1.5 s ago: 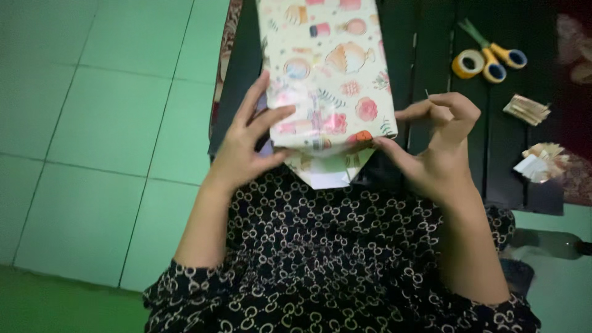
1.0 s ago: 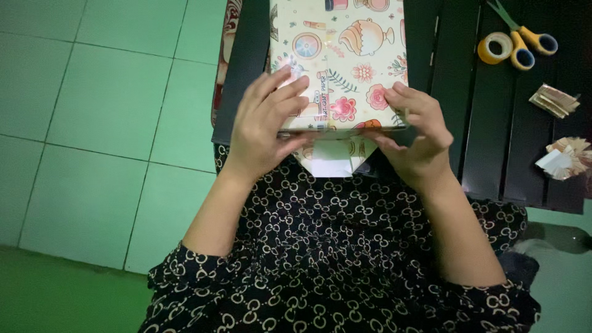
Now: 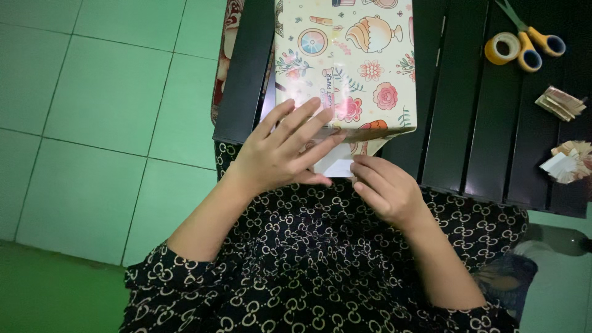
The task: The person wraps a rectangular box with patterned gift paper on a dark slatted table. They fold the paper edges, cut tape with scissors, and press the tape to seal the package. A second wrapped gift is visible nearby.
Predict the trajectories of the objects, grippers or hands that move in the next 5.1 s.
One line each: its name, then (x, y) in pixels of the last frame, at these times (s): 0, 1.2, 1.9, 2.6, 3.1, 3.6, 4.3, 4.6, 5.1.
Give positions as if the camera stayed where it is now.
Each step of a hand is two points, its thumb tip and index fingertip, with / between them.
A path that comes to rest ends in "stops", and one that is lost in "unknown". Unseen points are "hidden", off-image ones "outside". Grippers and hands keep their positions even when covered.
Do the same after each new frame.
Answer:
left hand: (336, 181)/(342, 134) (352, 134)/(334, 125) (349, 128)/(349, 102) (340, 152)/(348, 107) (319, 172)/(344, 107) (319, 126)/(337, 105) (330, 140)/(317, 108) (309, 140)/(258, 111) (301, 135)/(267, 115)
right hand: (351, 179)/(357, 180) (376, 140)/(434, 145) (371, 133)/(422, 128) (380, 129)/(417, 127) (378, 130)/(418, 126) (372, 130)/(412, 127) (371, 137)/(413, 129) (380, 137)/(415, 127) (379, 137)/(423, 130)

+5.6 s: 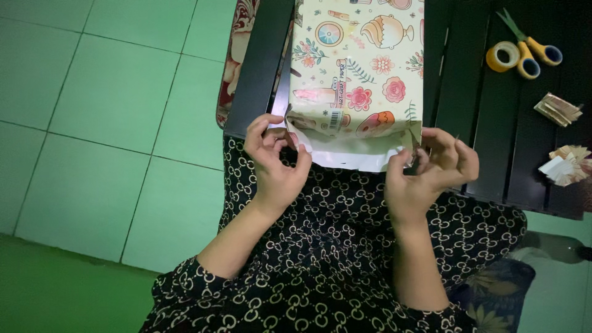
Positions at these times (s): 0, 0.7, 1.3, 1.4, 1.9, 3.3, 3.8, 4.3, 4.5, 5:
left hand: (304, 147)/(269, 121) (290, 148)/(255, 120) (293, 141)/(258, 116) (292, 139)/(260, 117) (294, 149)/(267, 143) (315, 148)/(289, 133) (279, 133)/(250, 120) (306, 139)/(307, 106) (301, 133)/(309, 111) (315, 123)/(317, 115)
right hand: (407, 148)/(450, 145) (410, 151)/(451, 153) (413, 144)/(452, 150) (413, 141)/(439, 151) (396, 136)/(407, 153) (395, 138)/(465, 147) (410, 156)/(474, 153) (407, 132)/(469, 113) (396, 131)/(452, 118) (373, 122)/(420, 121)

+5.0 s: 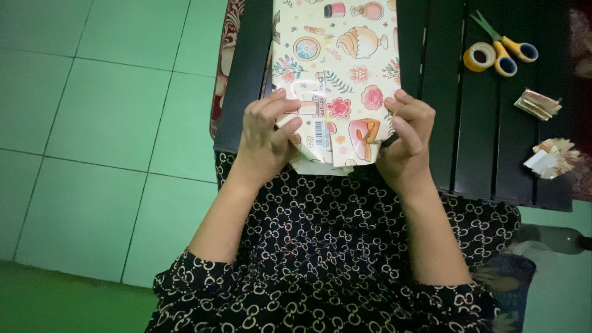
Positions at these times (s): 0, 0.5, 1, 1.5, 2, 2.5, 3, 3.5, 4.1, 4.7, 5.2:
box wrapped in patterned gift paper: (337, 69) (342, 69) (344, 66) (340, 74) (344, 73) (346, 69) (344, 67) (338, 64) (338, 61) (330, 59) (330, 60)
left hand: (299, 129)/(300, 120) (318, 179)/(300, 153) (260, 132)/(247, 113) (286, 134)/(279, 79) (295, 128)/(284, 91) (308, 131)/(291, 94) (309, 127)/(298, 99) (311, 159)/(266, 130) (306, 168)/(294, 147) (305, 143)/(265, 119) (295, 149)/(274, 129)
right hand: (354, 125)/(394, 121) (358, 125)/(400, 120) (351, 134)/(410, 118) (363, 143)/(401, 108) (358, 140)/(408, 100) (352, 140)/(399, 99) (351, 128)/(392, 110) (356, 139)/(403, 130) (339, 177)/(353, 172) (324, 132)/(376, 112) (327, 126)/(383, 112)

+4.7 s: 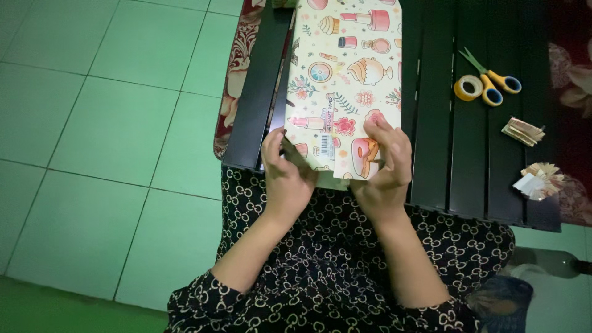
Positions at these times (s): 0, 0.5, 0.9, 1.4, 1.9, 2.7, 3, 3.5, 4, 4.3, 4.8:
box wrapped in patterned gift paper: (345, 88) (344, 89) (355, 94) (356, 98) (356, 96) (354, 100) (352, 101) (356, 96) (351, 98) (347, 94) (346, 94)
left hand: (313, 162)/(280, 138) (303, 168)/(285, 147) (307, 175)/(284, 146) (295, 142)/(312, 105) (319, 148)/(313, 112) (295, 150)/(310, 120) (304, 151)/(310, 123) (319, 148)/(308, 131) (323, 168)/(329, 149) (372, 220)/(354, 205) (377, 184)/(351, 155)
right hand: (334, 154)/(389, 139) (338, 148)/(395, 140) (343, 147)/(408, 143) (347, 150)/(409, 145) (346, 152)/(409, 143) (394, 187)/(454, 148) (371, 161)/(416, 131) (363, 154)/(422, 140) (387, 156)/(423, 130) (386, 154)/(438, 124) (383, 154)/(443, 122)

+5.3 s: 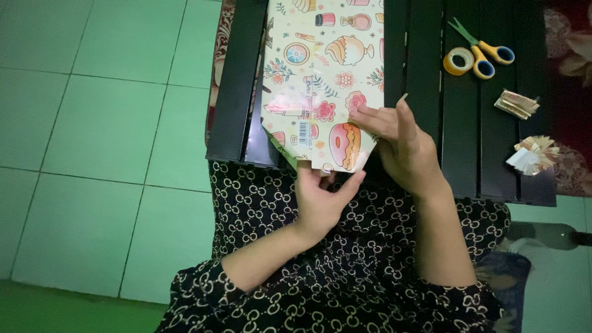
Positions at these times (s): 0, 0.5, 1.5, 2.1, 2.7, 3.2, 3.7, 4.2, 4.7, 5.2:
box wrapped in patterned gift paper: (324, 73) (332, 74) (330, 69) (331, 65) (331, 66) (332, 69) (331, 70) (331, 67) (334, 68) (338, 76)
left hand: (357, 181)/(330, 158) (281, 135)/(302, 112) (298, 134)/(329, 123) (310, 130)/(321, 117) (308, 131)/(316, 110) (299, 169)/(290, 152) (307, 174)/(300, 146) (301, 165)/(297, 148) (297, 147)/(287, 137) (304, 136)/(315, 106)
right hand: (369, 128)/(406, 96) (366, 126)/(380, 118) (349, 145)/(340, 140) (354, 135)/(351, 128) (361, 133)/(368, 119) (347, 180)/(377, 171) (335, 171)/(363, 169) (337, 173)/(361, 166) (352, 157)/(394, 160) (352, 154)/(412, 169)

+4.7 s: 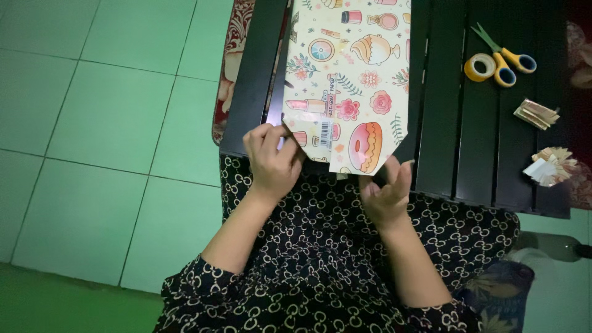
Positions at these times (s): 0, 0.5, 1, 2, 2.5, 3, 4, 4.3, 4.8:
box wrapped in patterned gift paper: (348, 72) (352, 81) (348, 72) (342, 67) (338, 68) (337, 64) (338, 72) stops
left hand: (306, 150)/(297, 140) (314, 140)/(328, 111) (320, 143)/(325, 141) (337, 142)/(320, 130) (333, 143)/(334, 121) (338, 146)/(330, 123) (345, 141)/(328, 120) (345, 161)/(331, 116) (336, 141)/(334, 118)
right hand: (362, 162)/(407, 169) (362, 160)/(425, 180) (363, 154)/(368, 182) (359, 163)/(346, 170) (364, 170)/(370, 167) (362, 141)/(428, 128) (356, 145)/(384, 143) (357, 142)/(386, 138) (360, 140)/(382, 141)

